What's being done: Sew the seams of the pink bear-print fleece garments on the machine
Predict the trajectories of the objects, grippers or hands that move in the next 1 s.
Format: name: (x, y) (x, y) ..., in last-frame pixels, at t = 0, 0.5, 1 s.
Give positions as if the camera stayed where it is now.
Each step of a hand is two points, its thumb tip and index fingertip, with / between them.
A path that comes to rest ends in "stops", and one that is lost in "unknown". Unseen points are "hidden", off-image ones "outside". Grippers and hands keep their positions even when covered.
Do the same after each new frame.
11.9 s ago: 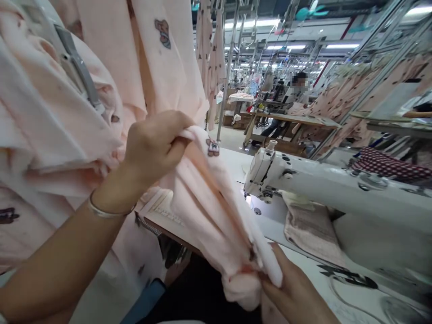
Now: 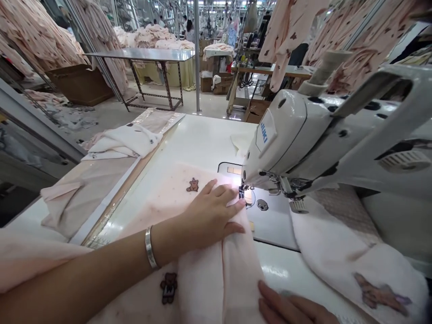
pink bear-print fleece garment: (192, 265) (181, 241) (189, 271)
left hand: (245, 228)/(245, 206) (242, 273)/(243, 239) (237, 250)/(239, 220)

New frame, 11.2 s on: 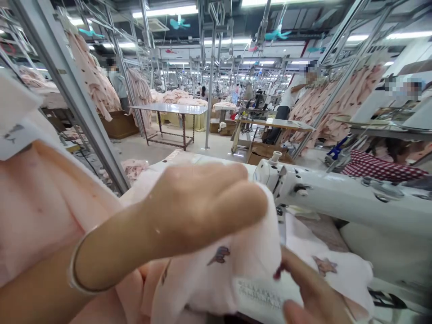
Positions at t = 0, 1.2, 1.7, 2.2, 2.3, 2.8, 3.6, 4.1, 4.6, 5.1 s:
pink bear-print fleece garment: (203, 261) hidden (201, 259) (200, 258) (200, 263) (207, 266) (195, 237) (200, 217) (202, 212) (204, 201)

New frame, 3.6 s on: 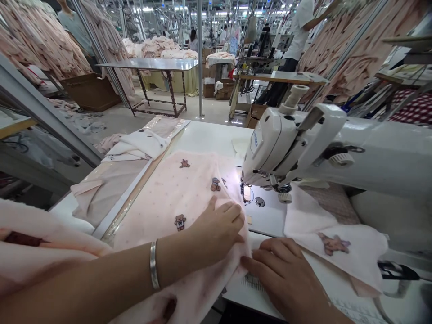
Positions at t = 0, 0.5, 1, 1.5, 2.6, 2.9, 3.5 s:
pink bear-print fleece garment: (175, 221) (183, 196) (184, 191) (189, 176) (172, 188) (170, 192) (170, 194)
left hand: (241, 233)/(243, 219) (239, 211)/(242, 200) (238, 207)/(237, 211) (237, 182)/(236, 183) (189, 216)/(197, 193) (217, 216)/(217, 215) (227, 215)/(220, 213)
right hand: (254, 265)/(243, 262) (252, 232)/(241, 232) (251, 237)/(238, 232) (246, 205)/(240, 200) (229, 268)/(245, 270) (250, 220)/(235, 217) (247, 211)/(252, 219)

